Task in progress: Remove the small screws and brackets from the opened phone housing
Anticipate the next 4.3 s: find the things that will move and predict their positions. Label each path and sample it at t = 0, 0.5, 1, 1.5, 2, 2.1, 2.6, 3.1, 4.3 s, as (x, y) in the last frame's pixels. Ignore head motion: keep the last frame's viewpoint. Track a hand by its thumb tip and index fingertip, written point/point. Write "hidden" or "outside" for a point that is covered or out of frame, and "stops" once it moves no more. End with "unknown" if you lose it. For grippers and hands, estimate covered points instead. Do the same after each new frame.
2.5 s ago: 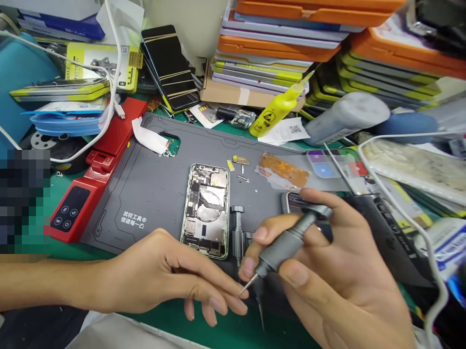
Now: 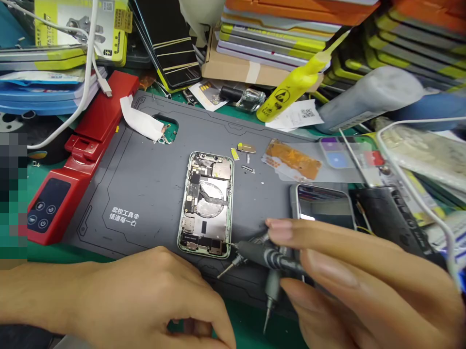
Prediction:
grey precision screwdriver: hidden hidden (273, 255) hidden hidden hidden (345, 264) (321, 266) (313, 260)
left hand: outside outside outside (134, 210)/(140, 208) (182, 175)/(162, 209) (189, 175)/(165, 208) (217, 274)/(209, 267) (213, 272)/(225, 274) (205, 262)/(212, 281)

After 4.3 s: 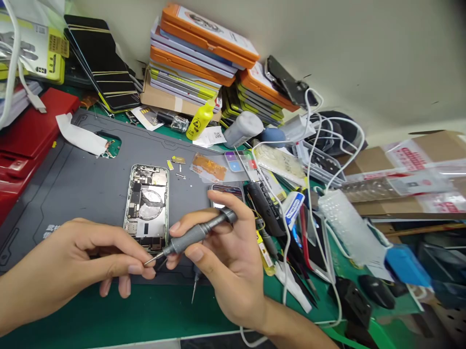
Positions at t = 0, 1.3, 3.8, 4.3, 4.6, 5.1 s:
grey precision screwdriver: (194, 236) (197, 242) hidden hidden (153, 252) (219, 189)
left hand: (144, 261)/(149, 275) (150, 278)/(154, 275) (136, 218)/(134, 237) (143, 237)/(141, 257) (136, 251)/(141, 267) (132, 253)/(145, 241)

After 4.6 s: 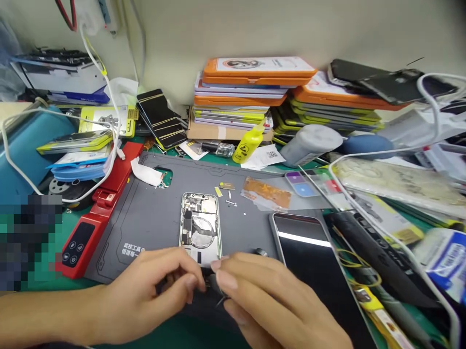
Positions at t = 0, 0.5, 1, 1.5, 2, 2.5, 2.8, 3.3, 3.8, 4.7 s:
grey precision screwdriver: (215, 282) (286, 221) (292, 214) (298, 208) (305, 201) (267, 340) outside (214, 347) (198, 342) outside
opened phone housing: (200, 231) (202, 236) (198, 234) (185, 252) (182, 250) (187, 278) (189, 270) (188, 273) (188, 272) (189, 269)
left hand: (195, 277)/(200, 295) (192, 277)/(202, 267) (198, 285)/(198, 261) (179, 297)/(182, 285) (167, 289)/(179, 276) (172, 325)/(182, 312) (174, 319)/(178, 297) (178, 332)/(176, 297) (176, 333)/(175, 298) (176, 301)/(176, 306)
right hand: (235, 295)/(206, 286) (284, 221)/(267, 211) (276, 223)/(260, 229) (285, 219)/(260, 213) (300, 220)/(300, 178) (247, 323)/(266, 324) (264, 344)/outside (209, 338)/(216, 329) (196, 328)/(192, 332) (209, 339)/outside

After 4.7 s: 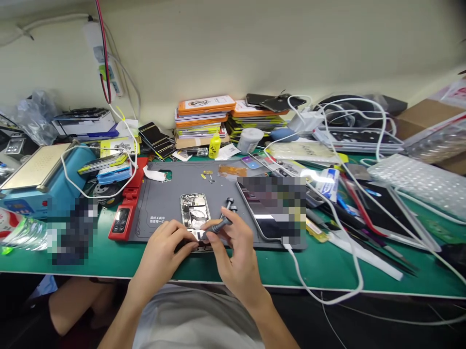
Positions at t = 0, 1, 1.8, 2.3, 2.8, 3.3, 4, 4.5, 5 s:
grey precision screwdriver: (216, 229) (219, 236) (218, 238) (215, 238) (226, 233) (234, 234) (226, 236) (231, 230) (240, 232)
left hand: (193, 238)/(194, 244) (185, 233)/(188, 244) (185, 233)/(188, 245) (192, 236)/(189, 246) (202, 238)/(204, 242) (207, 239)/(208, 243) stops
right hand: (212, 234)/(223, 209) (217, 243)/(222, 220) (217, 244)/(216, 222) (221, 249)/(213, 226) (222, 239)/(232, 215) (226, 239)/(241, 220) (217, 237)/(224, 219) (226, 240)/(236, 214) (232, 238)/(249, 214)

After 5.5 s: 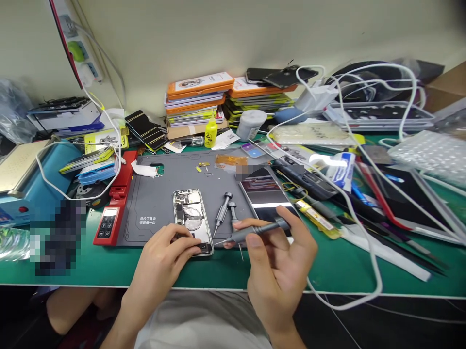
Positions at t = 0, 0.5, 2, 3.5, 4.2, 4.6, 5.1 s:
grey precision screwdriver: (253, 232) (250, 232) (202, 243) (253, 201) (238, 202) (240, 209) (243, 218)
grey precision screwdriver: (234, 219) (234, 219) (234, 219) (234, 219) (225, 213) (238, 206) (189, 220)
small black phone module: (205, 249) (138, 210) (139, 204) stops
left hand: (197, 242)/(200, 241) (133, 212)/(136, 212) (169, 234)/(174, 237) (179, 243)/(185, 247) (160, 232)/(165, 237) (162, 234)/(170, 237) (163, 232)/(169, 238)
right hand: (249, 233)/(276, 207) (248, 233)/(271, 207) (199, 247)/(195, 227) (243, 207)/(243, 193) (225, 218)/(236, 222) (227, 214)/(242, 214) (189, 228)/(191, 206)

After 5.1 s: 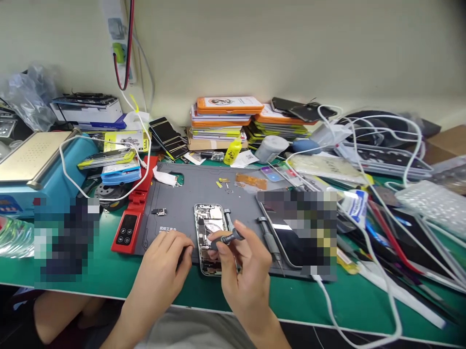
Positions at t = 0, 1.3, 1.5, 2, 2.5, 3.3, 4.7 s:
grey precision screwdriver: (226, 238) (212, 238) (216, 238) (241, 236) (229, 235) (226, 235) (247, 240)
left hand: (187, 245)/(193, 253) (189, 247)/(195, 254) (190, 245)/(196, 251) (197, 243)/(199, 251) (192, 243)/(196, 255) (201, 244)/(203, 249) (175, 207)/(174, 212)
right hand: (220, 246)/(232, 224) (218, 250)/(219, 224) (220, 249)/(226, 222) (226, 246)/(253, 223) (222, 247)/(241, 220) (222, 245)/(240, 218) (236, 245)/(254, 220)

